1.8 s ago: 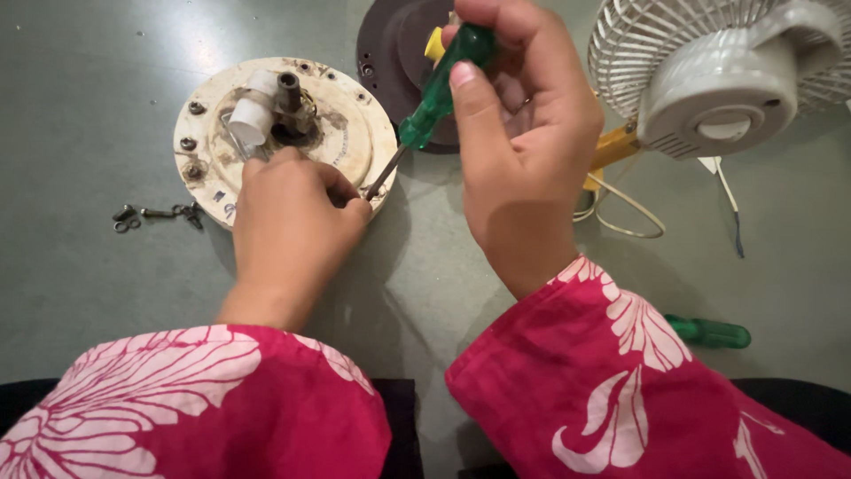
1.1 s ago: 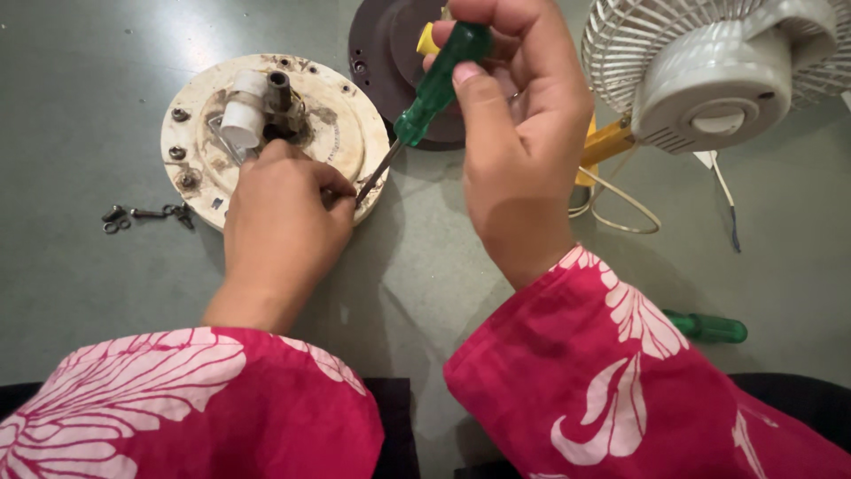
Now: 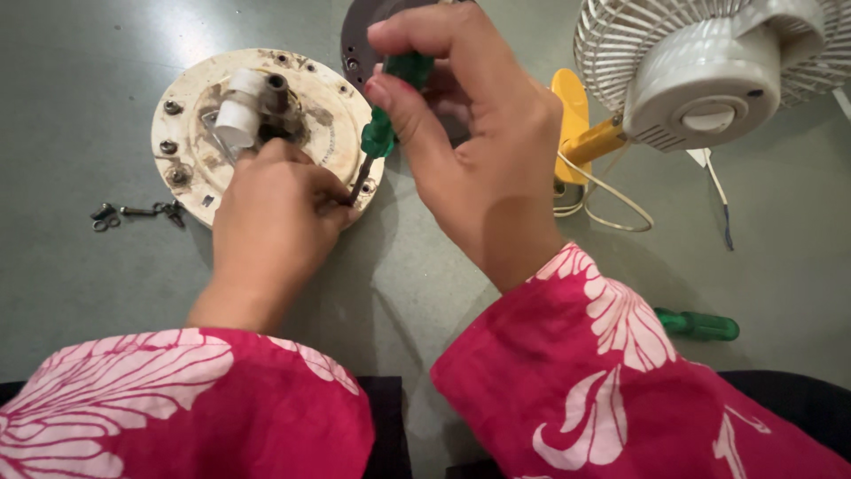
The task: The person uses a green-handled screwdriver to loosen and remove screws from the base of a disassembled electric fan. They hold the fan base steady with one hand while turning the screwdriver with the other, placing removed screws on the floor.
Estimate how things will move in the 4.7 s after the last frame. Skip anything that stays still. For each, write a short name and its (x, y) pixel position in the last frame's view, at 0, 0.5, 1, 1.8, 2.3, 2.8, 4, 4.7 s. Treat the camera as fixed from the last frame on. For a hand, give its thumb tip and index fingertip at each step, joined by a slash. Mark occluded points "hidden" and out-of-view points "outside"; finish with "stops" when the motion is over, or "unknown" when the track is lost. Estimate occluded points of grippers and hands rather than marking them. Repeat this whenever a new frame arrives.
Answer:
green-handled screwdriver: (383, 126) (385, 124) (384, 120) (384, 135) (403, 118) (406, 126) (389, 120) (393, 131)
small dark metal screw: hidden hidden hidden hidden hidden (340, 206) (353, 198) (355, 198)
right hand: (376, 84)/(393, 41) (368, 80)/(393, 41) (373, 67)/(400, 37) (349, 131)/(401, 63) (380, 114)/(427, 42) (380, 122)/(427, 52) (357, 109)/outside (368, 137)/(371, 49)

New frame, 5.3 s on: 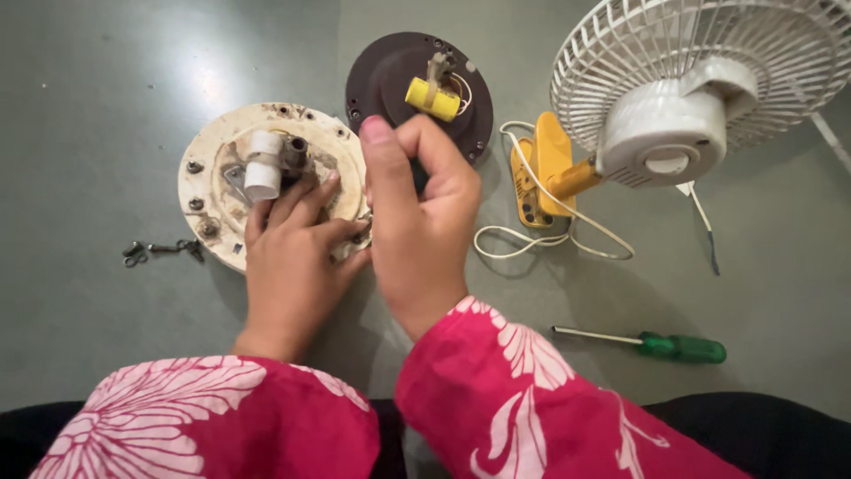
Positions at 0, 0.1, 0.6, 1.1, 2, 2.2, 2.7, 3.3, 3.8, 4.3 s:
green-handled screwdriver: hidden hidden hidden (422, 182) (406, 208) (406, 211) (395, 201) (380, 187) (351, 186) (349, 176)
left hand: (367, 258)/(357, 233) (365, 255)/(359, 228) (361, 256)/(356, 239) (362, 248)/(349, 238) (355, 257)/(351, 243) (355, 263)/(350, 243) (349, 254)/(347, 232) (361, 249)/(352, 240) stops
right hand: (376, 125)/(383, 181) (383, 135)/(378, 198) (402, 129)/(409, 204) (477, 92)/(440, 120) (445, 137)/(419, 163) (448, 147)/(431, 177) (282, 226)/(267, 243) (366, 114)/(398, 139) (348, 110)/(328, 123) (315, 146)/(339, 106)

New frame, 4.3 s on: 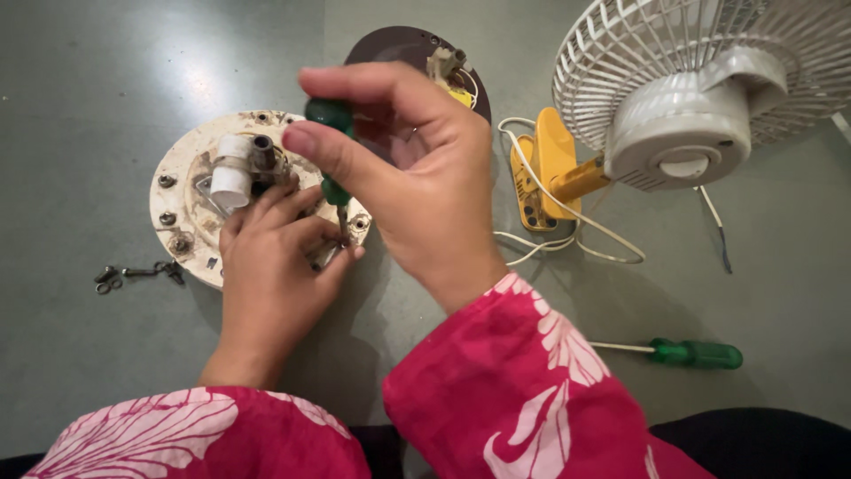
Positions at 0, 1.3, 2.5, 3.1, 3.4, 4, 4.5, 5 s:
green-handled screwdriver: (334, 173) (373, 177) (368, 193) (366, 195) (365, 185) (374, 185) stops
right hand: (295, 142)/(320, 100) (399, 157)/(383, 109) (352, 157)/(367, 113) (347, 159)/(362, 116) (355, 143)/(362, 95) (378, 153)/(376, 118) (363, 150)/(374, 127) (380, 150)/(381, 121)

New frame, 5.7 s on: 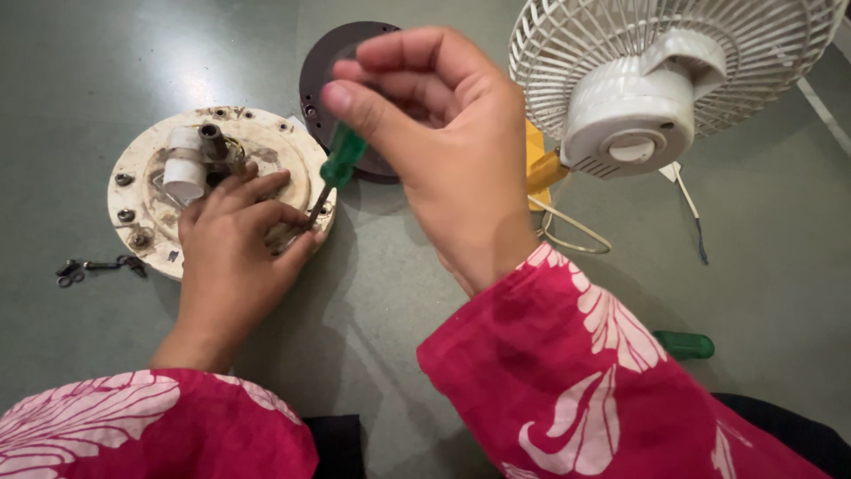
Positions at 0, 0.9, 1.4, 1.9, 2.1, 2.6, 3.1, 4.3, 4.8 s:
green-handled screwdriver: (343, 154) (350, 156) (331, 164) (340, 164) (341, 156) (343, 164) (347, 170) (352, 175) (350, 184)
right hand: (342, 106)/(367, 67) (347, 84)/(341, 73) (299, 119)/(342, 106) (330, 121)/(329, 94) (353, 118)/(343, 68) (317, 96)/(344, 100) (333, 113)/(336, 96) (346, 142)/(344, 99) (338, 152)/(346, 119)

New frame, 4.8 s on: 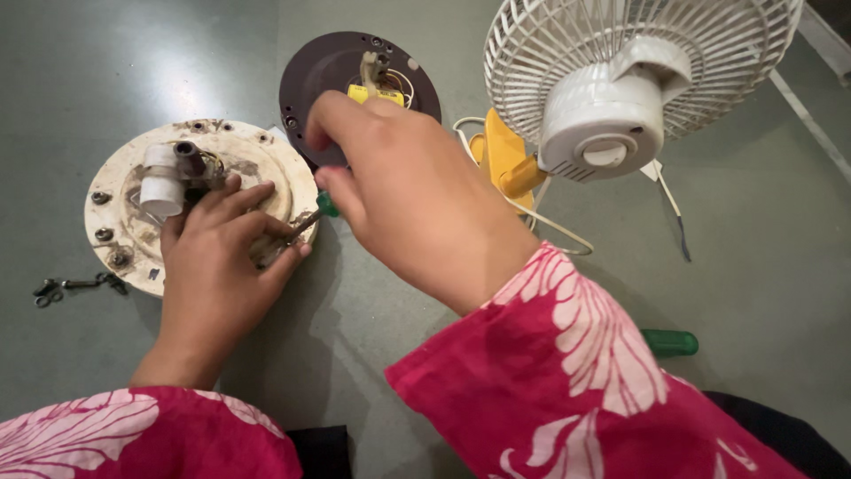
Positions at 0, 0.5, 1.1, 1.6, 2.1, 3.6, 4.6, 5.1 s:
green-handled screwdriver: (331, 201) (346, 201) (336, 209) (337, 206) (351, 170) (346, 167) (332, 176) (227, 219)
small dark metal screw: (286, 241) (283, 245) (282, 244) (280, 241) (275, 241) (264, 244) (259, 255) (122, 272)
left hand: (303, 250)/(286, 238) (303, 251)/(286, 238) (302, 251)/(287, 237) (300, 250)/(282, 237) (298, 245)/(277, 237) (273, 243)/(257, 246) (275, 252)/(255, 253) (105, 273)/(70, 286)
right hand: (319, 170)/(325, 138) (339, 173)/(354, 148) (324, 187)/(336, 167) (362, 213)/(319, 204) (366, 173)/(349, 144) (332, 174)/(331, 142) (310, 186)/(317, 146) (228, 224)/(246, 187)

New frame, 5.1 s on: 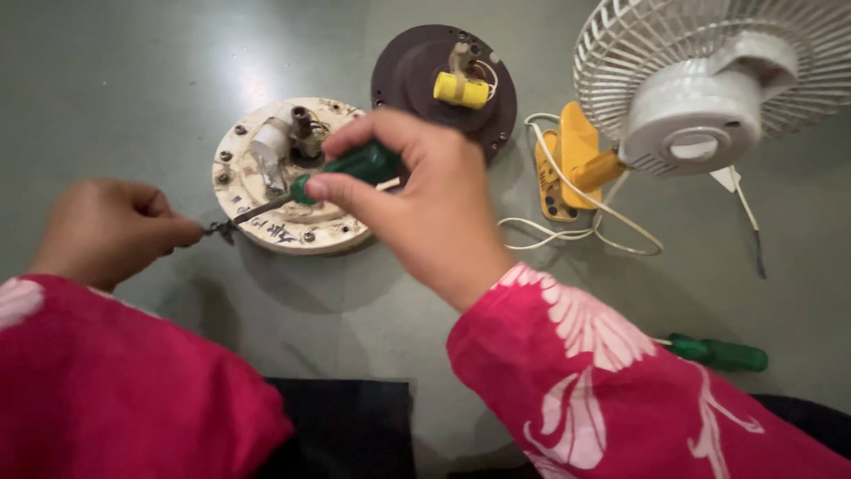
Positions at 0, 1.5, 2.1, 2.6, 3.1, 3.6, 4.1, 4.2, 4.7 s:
green-handled screwdriver: (316, 185) (386, 161) (448, 156) (432, 143) (422, 144) (422, 152) (421, 144) (417, 144) (410, 158)
left hand: (197, 229)/(169, 238) (271, 208)/(263, 194) (338, 231)/(338, 220) (340, 230)/(341, 222) (314, 240)/(303, 225) (342, 224)/(346, 221) (342, 220)/(335, 203) (338, 222)/(334, 205) (328, 227)/(336, 209)
right hand: (317, 189)/(334, 157) (418, 111)/(419, 113) (478, 102)/(479, 112) (451, 84)/(453, 96) (441, 83)/(446, 98) (429, 88)/(443, 105) (436, 78)/(447, 96) (433, 80)/(442, 95) (435, 102)/(433, 103)

